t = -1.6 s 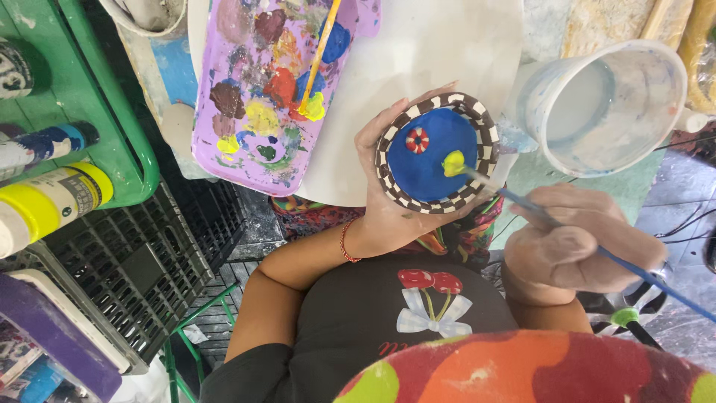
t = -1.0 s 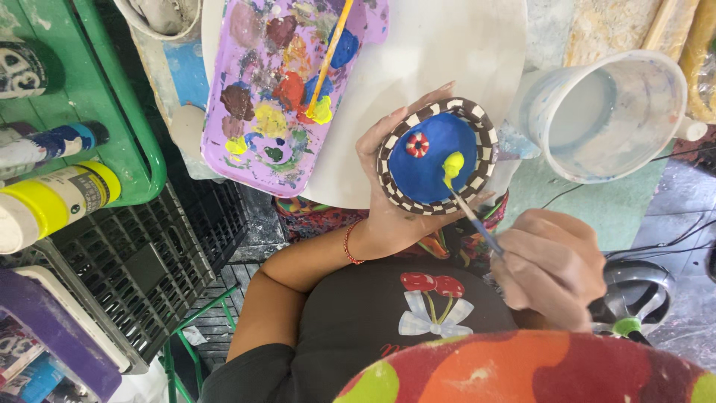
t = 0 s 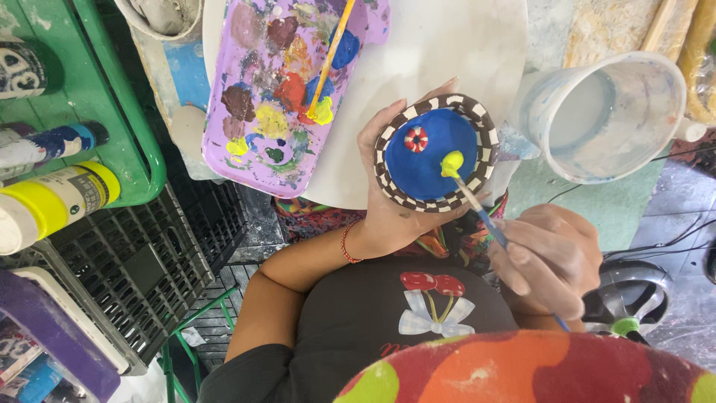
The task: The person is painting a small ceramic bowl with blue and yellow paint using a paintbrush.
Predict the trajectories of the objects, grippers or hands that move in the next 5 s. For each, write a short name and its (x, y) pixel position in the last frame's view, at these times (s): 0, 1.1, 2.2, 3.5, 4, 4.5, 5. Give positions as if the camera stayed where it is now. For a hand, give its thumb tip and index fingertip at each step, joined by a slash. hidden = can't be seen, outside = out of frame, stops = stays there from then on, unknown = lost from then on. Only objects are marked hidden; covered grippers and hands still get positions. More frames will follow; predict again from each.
blue-handled paintbrush: (506, 246) (495, 244) (514, 259) (583, 268) (519, 247) (508, 247) (503, 247)
left hand: (478, 208)/(404, 115) (477, 206)/(399, 116) (473, 216)/(411, 122) (476, 213)/(419, 125) (479, 210)/(414, 120) stops
right hand: (490, 228)/(534, 251) (489, 236)/(515, 253) (518, 254)/(548, 266) (571, 264)/(583, 244) (520, 256)/(543, 257) (507, 236)/(527, 256) (503, 234)/(517, 259)

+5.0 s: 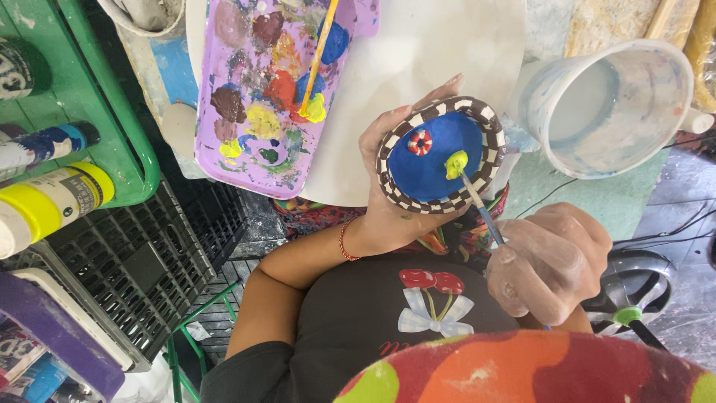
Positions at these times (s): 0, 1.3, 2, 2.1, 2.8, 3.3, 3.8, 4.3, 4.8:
small checkered ceramic bowl with blue interior: (440, 154) (438, 154) (437, 155) (436, 153) (439, 118) (439, 71) (455, 43) (462, 45) (444, 114)
blue-handled paintbrush: (501, 244) (561, 266) (605, 242) (605, 239) (502, 236) (357, 166) (362, 120) (365, 126) (498, 170)
left hand: (474, 208)/(405, 120) (471, 208)/(404, 121) (476, 208)/(403, 115) (477, 207)/(401, 113) (464, 188)/(393, 91) (468, 157)/(416, 79) (480, 172)/(415, 79) (485, 163)/(418, 76) (465, 191)/(403, 88)
right hand: (501, 230)/(515, 257) (587, 269)/(607, 273) (660, 266)/(644, 235) (640, 263)/(641, 236) (454, 213)/(493, 189) (320, 151)/(331, 148) (332, 130)/(347, 126) (327, 116)/(340, 120) (579, 172)/(557, 156)

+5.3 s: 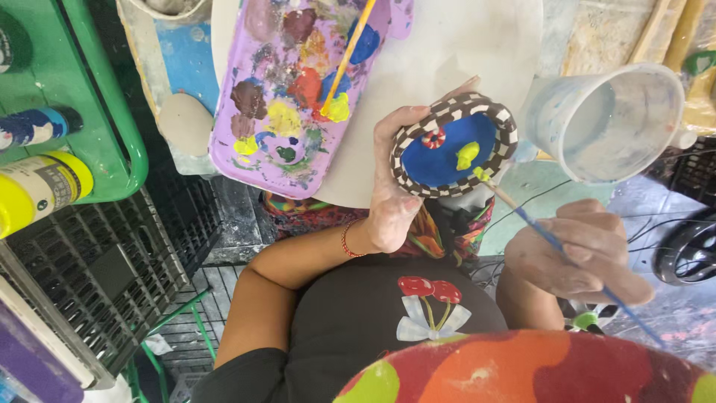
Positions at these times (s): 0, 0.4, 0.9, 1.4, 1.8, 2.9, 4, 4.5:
small checkered ceramic bowl with blue interior: (453, 144) (463, 144) (464, 143) (465, 144) (461, 144) (480, 153) stops
blue-handled paintbrush: (565, 255) (546, 250) (545, 255) (553, 250) (558, 247) (557, 257) (544, 250) (561, 250)
left hand: (419, 197)/(416, 117) (421, 197)/(421, 114) (418, 191)/(424, 117) (417, 190)/(426, 123) (416, 192)/(419, 124) (428, 204)/(458, 143) stops
right hand: (596, 272)/(594, 245) (564, 262)/(575, 252) (562, 253)/(575, 254) (576, 267)/(585, 248) (586, 253)/(594, 238) (577, 263)/(586, 252) (561, 253)/(578, 258) (588, 257)/(593, 246)

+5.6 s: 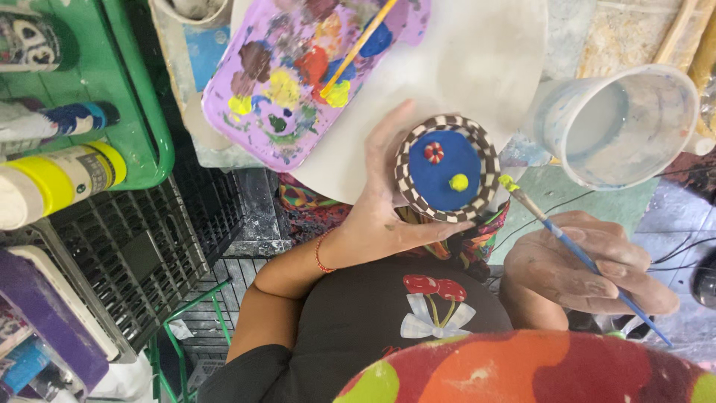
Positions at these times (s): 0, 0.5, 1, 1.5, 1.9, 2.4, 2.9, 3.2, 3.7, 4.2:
small checkered ceramic bowl with blue interior: (447, 169) (402, 174) (400, 178) stops
blue-handled paintbrush: (582, 255) (566, 231) (552, 222) (559, 228) (547, 225) (553, 235) (522, 268) (528, 267) (543, 268) (543, 272)
left hand: (459, 230)/(409, 112) (368, 217)/(399, 117) (364, 217)/(407, 119) (367, 216)/(409, 119) (370, 218)/(409, 119) (371, 223)/(411, 120) (375, 228)/(413, 118) stops
right hand: (617, 294)/(612, 260) (607, 245)/(590, 220) (566, 217)/(569, 212) (585, 234)/(597, 214) (575, 233)/(610, 197) (587, 248)/(591, 225) (606, 310)/(536, 273) (590, 298)/(557, 248) (577, 271)/(653, 268) (584, 269)/(666, 278)

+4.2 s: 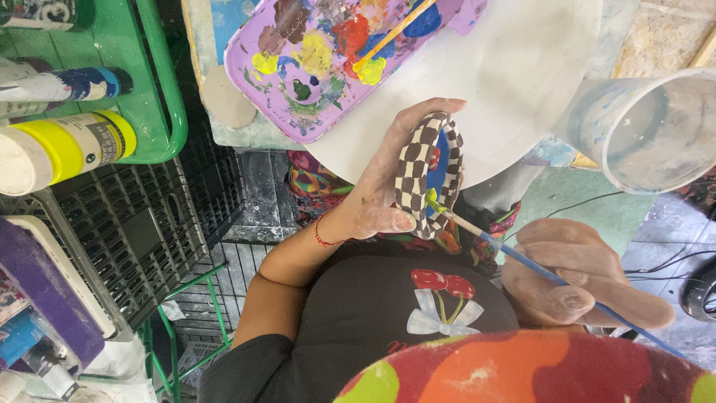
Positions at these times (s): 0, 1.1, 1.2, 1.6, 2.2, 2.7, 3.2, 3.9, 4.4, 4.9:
small checkered ceramic bowl with blue interior: (428, 175) (435, 178) (435, 178) (440, 175) (443, 182) (442, 183) (441, 181) (439, 180) (437, 176) (433, 174)
blue-handled paintbrush: (554, 278) (524, 286) (524, 286) (575, 257) (572, 233) (574, 244) (577, 239) (566, 250) (568, 236) (565, 218)
left hand: (409, 221)/(440, 113) (420, 231)/(449, 112) (419, 229)/(446, 113) (412, 222)/(447, 113) (403, 221)/(460, 119) (399, 220)/(457, 121) (405, 216)/(456, 117) (396, 214)/(453, 118) (384, 201)/(455, 113) (372, 195)/(451, 113)
right hand: (597, 278)/(680, 293) (504, 265)/(533, 264) (509, 266)/(535, 265) (605, 247)/(603, 241) (611, 227)/(598, 214) (607, 244)/(619, 228) (620, 238)/(614, 231) (615, 265)/(636, 239) (604, 229)/(605, 219) (600, 218)/(608, 204)

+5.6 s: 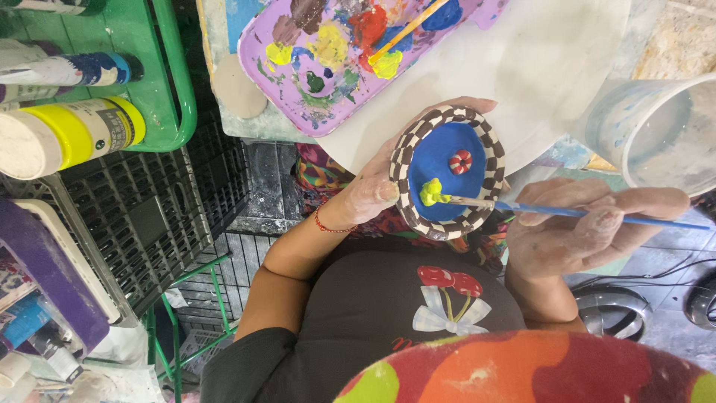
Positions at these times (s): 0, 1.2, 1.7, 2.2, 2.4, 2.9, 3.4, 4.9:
small checkered ceramic bowl with blue interior: (447, 171) (443, 169) (470, 180) (476, 170) (474, 171) (482, 171) stops
blue-handled paintbrush: (573, 213) (590, 230) (596, 262) (620, 256) (620, 250) (580, 282) (538, 278) (528, 275)
left hand: (389, 189)/(462, 115) (401, 205)/(471, 104) (441, 251)/(463, 135) (469, 237)/(460, 105) (473, 232)/(458, 120) (486, 227)/(476, 148) (489, 223)/(489, 152) (489, 228)/(482, 146)
right hand: (609, 220)/(616, 199) (598, 229)/(658, 236) (615, 251)/(637, 277) (608, 243)/(635, 288) (622, 264)/(683, 260) (586, 273)/(603, 273) (515, 251)/(550, 268) (503, 255)/(532, 284)

